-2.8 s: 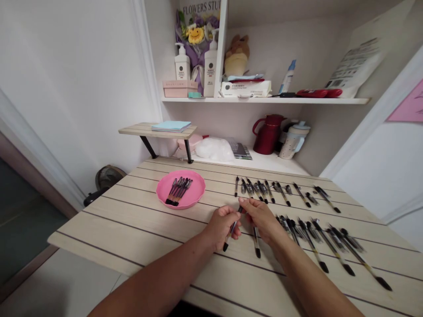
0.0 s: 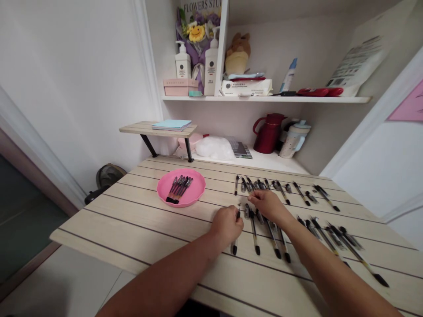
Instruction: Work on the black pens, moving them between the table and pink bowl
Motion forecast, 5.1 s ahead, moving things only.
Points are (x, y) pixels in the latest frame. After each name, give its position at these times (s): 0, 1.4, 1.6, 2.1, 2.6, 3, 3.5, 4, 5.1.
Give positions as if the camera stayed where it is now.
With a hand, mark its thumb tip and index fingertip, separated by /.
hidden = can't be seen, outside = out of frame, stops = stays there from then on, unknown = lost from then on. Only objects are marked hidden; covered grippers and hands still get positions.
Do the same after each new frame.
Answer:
black pen: hidden hidden hidden hidden hidden hidden hidden (244, 206) (219, 209)
left hand: (240, 220)/(242, 217) (240, 206)/(237, 209) (239, 206)/(237, 209) (237, 204)/(234, 209) (188, 186)/(185, 187) (184, 186)/(181, 190) unknown
right hand: (249, 198)/(254, 206) (237, 229)/(244, 234) (240, 229)/(244, 233) (244, 222)/(249, 229) (248, 215)/(251, 224) (257, 208)/(261, 219) (259, 207)/(263, 219) (264, 196)/(257, 202) (249, 196)/(251, 194)

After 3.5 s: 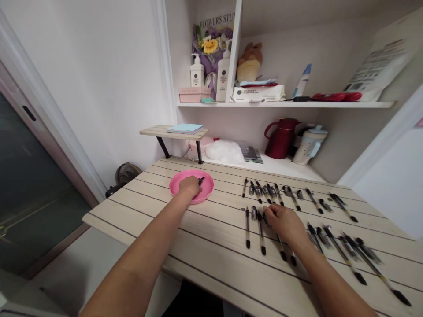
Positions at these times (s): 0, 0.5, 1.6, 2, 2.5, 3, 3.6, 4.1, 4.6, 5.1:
black pen: hidden (251, 206) (227, 207) (224, 206) (227, 207) (233, 212) (234, 215) (234, 217) (234, 220) (229, 223)
pen cap: hidden (257, 200) (257, 206) (238, 202) (240, 208) stops
right hand: (266, 209)/(271, 221) (270, 197)/(264, 204) (257, 197)/(259, 196) (238, 200)/(241, 200) (246, 191)/(245, 198) (242, 192)/(245, 201) (243, 195)/(243, 200) (245, 194)/(244, 200) (253, 193)/(253, 195) (241, 213)/(248, 220)

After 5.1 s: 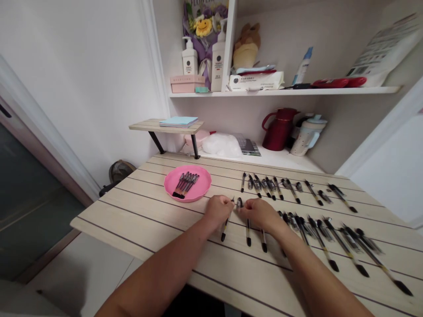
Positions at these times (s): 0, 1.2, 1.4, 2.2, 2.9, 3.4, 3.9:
black pen: hidden hidden hidden hidden (260, 203) (231, 201) (226, 197)
pen cap: hidden hidden hidden hidden (271, 195) (257, 171) (236, 172)
left hand: (234, 204)/(234, 208) (229, 205)/(231, 207) (218, 190)/(220, 191) (192, 186)/(190, 186) (253, 210)/(257, 214) (236, 196)/(236, 194) (229, 190)/(228, 190)
right hand: (240, 209)/(247, 216) (256, 199)/(260, 209) (258, 206)/(261, 216) (243, 222)/(248, 234) (283, 182)/(271, 191) (251, 175)/(251, 173) (237, 174)/(237, 173)

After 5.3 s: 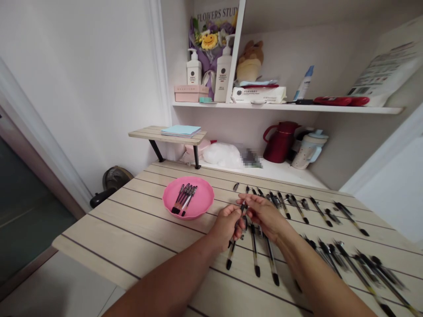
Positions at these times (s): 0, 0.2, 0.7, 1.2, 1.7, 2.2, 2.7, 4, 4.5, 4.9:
black pen: (237, 225) (238, 225) (237, 225) (231, 221) (230, 211) (230, 202) (228, 190) (237, 192) (237, 198) (237, 198)
left hand: (242, 211)/(243, 215) (242, 211)/(243, 216) (242, 212)/(244, 217) (236, 211)/(236, 210) (235, 210)/(233, 208) (232, 203)/(232, 200) (234, 194)/(234, 192) (238, 201)/(236, 197) (204, 179)/(203, 178) (184, 201)/(180, 201)
right hand: (243, 199)/(243, 203) (241, 201)/(245, 207) (244, 198)/(245, 202) (245, 183)/(244, 186) (231, 186)/(231, 187) (241, 185)/(240, 187) (271, 223)/(266, 228) (265, 242)/(258, 248) stops

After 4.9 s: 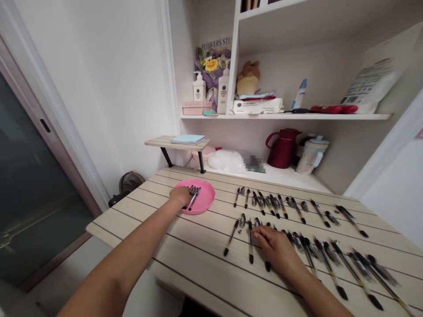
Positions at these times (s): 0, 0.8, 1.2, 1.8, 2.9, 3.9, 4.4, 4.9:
black pen: hidden (198, 187) (244, 214) (234, 220) (221, 207) stops
pen cap: hidden (207, 179) (254, 207) (268, 205) (228, 194) stops
left hand: (190, 200)/(186, 200) (200, 192)/(199, 194) (247, 221)/(242, 222) (241, 214)/(244, 214) (224, 198)/(224, 200) stops
right hand: (256, 235)/(252, 239) (254, 225)/(252, 230) (249, 205)/(253, 217) (268, 202)/(266, 200) (231, 182)/(229, 190) (223, 188)/(226, 194) stops

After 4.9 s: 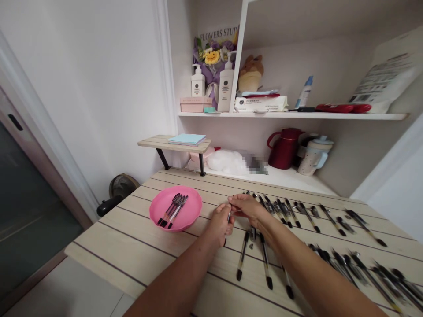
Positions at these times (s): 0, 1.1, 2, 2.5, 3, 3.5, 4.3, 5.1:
black pen: (228, 222) (226, 219) (229, 197) (230, 200) stops
black pen: hidden hidden hidden hidden hidden (206, 211) (252, 239) (226, 247)
pen cap: hidden hidden hidden hidden hidden (215, 197) (269, 224) (238, 229)
left hand: (232, 204)/(235, 210) (229, 207)/(231, 203) (230, 195)/(230, 194) (223, 184)/(223, 186) (183, 204)/(181, 209) (208, 215)/(206, 214) (251, 247)/(254, 250) (234, 228)/(234, 229)

